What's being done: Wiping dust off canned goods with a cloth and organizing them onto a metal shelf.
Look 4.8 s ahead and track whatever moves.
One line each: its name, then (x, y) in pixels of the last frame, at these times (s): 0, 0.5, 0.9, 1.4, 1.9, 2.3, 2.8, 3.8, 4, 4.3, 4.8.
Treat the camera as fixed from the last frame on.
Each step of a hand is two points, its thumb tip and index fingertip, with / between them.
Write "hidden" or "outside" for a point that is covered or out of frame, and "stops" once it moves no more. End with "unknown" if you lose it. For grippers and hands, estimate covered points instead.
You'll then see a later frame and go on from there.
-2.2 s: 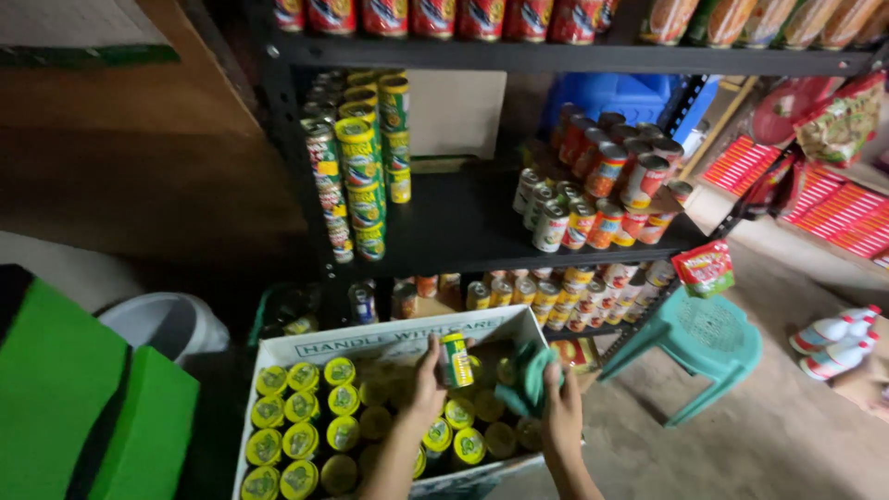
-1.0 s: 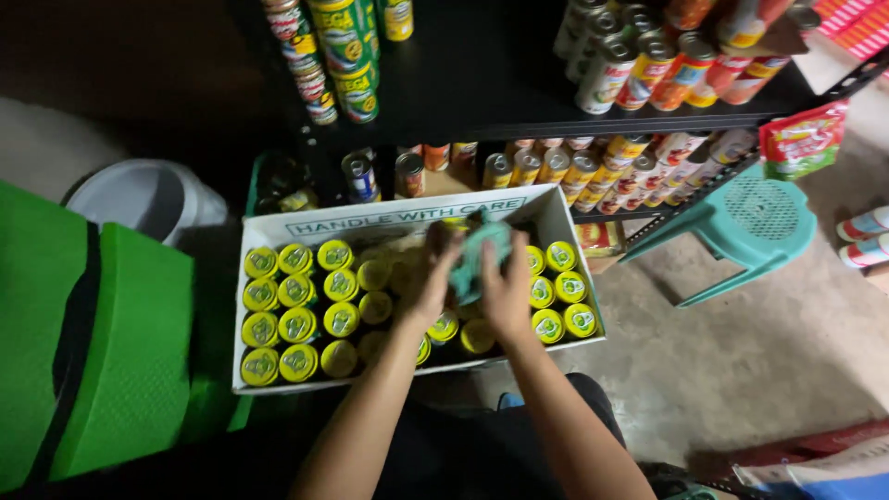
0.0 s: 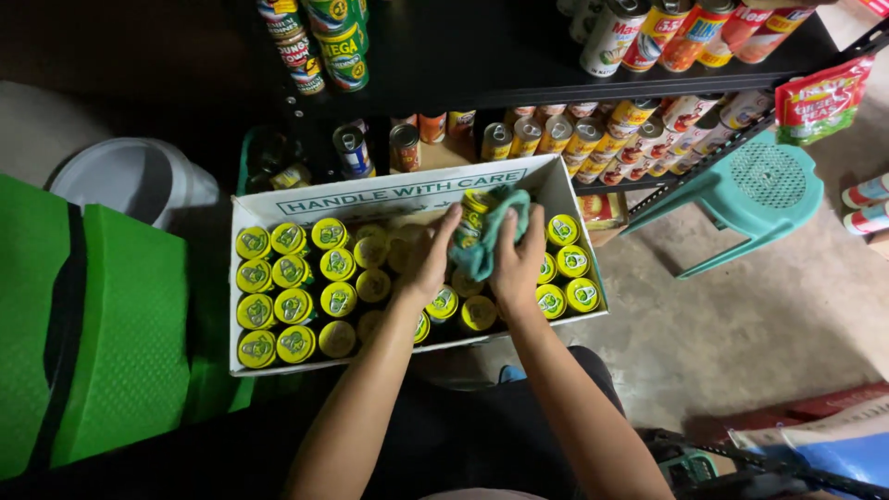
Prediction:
green sardine can with yellow lid: (474, 219) (469, 226) (462, 211) (461, 219) (446, 197) (442, 201) (443, 201) (455, 218) (456, 216) (458, 213) (442, 191)
teal cleaning cloth: (492, 236) (491, 238) (476, 241) (476, 243) (468, 238) (472, 236) (479, 257) (468, 238) (461, 233) (468, 244) (502, 251)
left hand: (460, 202)/(471, 206) (464, 205)/(473, 219) (458, 205)/(461, 196) (448, 205)/(464, 203) (448, 194)/(460, 209) (437, 197)/(452, 197) (433, 200)/(449, 209) (474, 230)/(461, 198) (467, 231)/(457, 198) (462, 230)/(438, 183) (467, 209)/(437, 178)
right hand: (508, 215)/(506, 217) (513, 215)/(511, 215) (478, 227)/(491, 223) (480, 228)/(491, 225) (468, 239)/(476, 231) (472, 242)/(477, 224) (479, 246)/(477, 235) (463, 246)/(475, 227) (460, 251)/(464, 227) (470, 248)/(476, 223) (496, 274)/(507, 237)

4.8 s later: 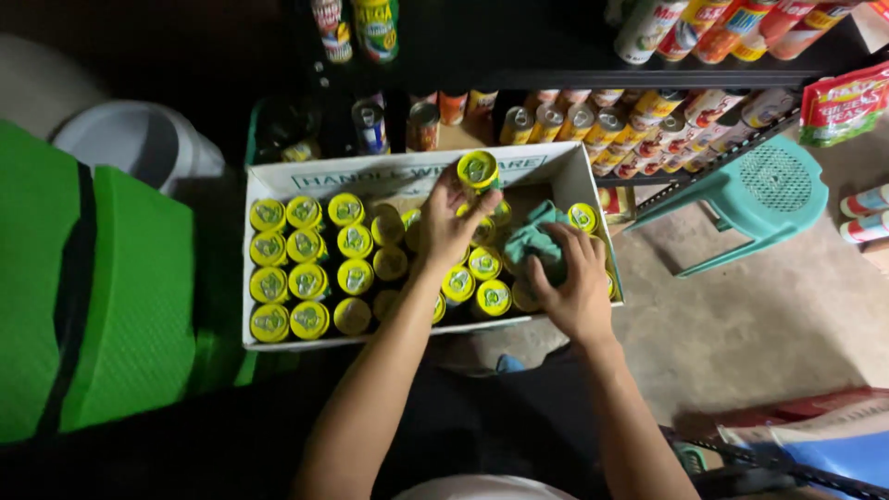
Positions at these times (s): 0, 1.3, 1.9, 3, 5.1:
green sardine can with yellow lid: (478, 175) outside outside outside hidden
teal cleaning cloth: (536, 242) (572, 232) (620, 219) (569, 217) hidden
left hand: (505, 195)/(471, 160) outside (552, 18)/outside (558, 13)/outside (597, 73)/(583, 50)
right hand: (528, 265)/(543, 228) (568, 266)/(584, 222) (623, 249)/(632, 214) (571, 236)/(586, 209) outside

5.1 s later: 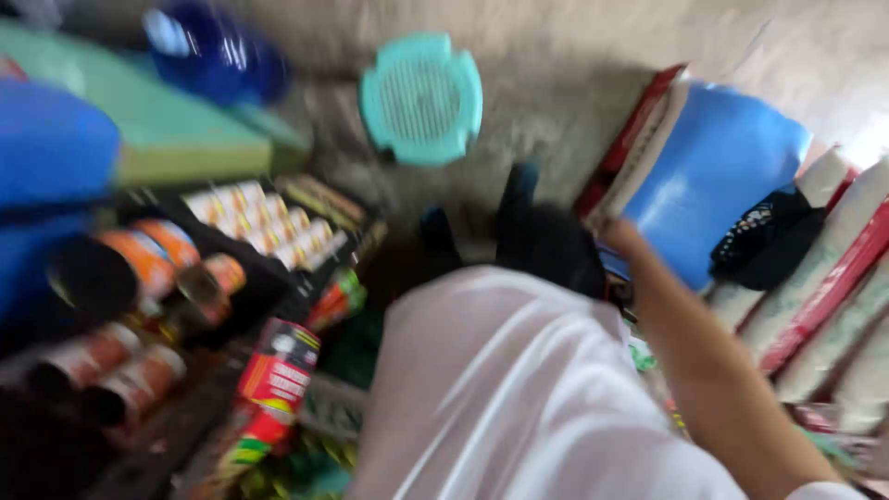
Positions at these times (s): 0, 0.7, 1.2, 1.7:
left hand: (21, 415)/outside (329, 360)/(300, 389) (313, 241)/(312, 237) (398, 293)/(419, 286)
right hand: (596, 230)/(606, 233) outside unknown

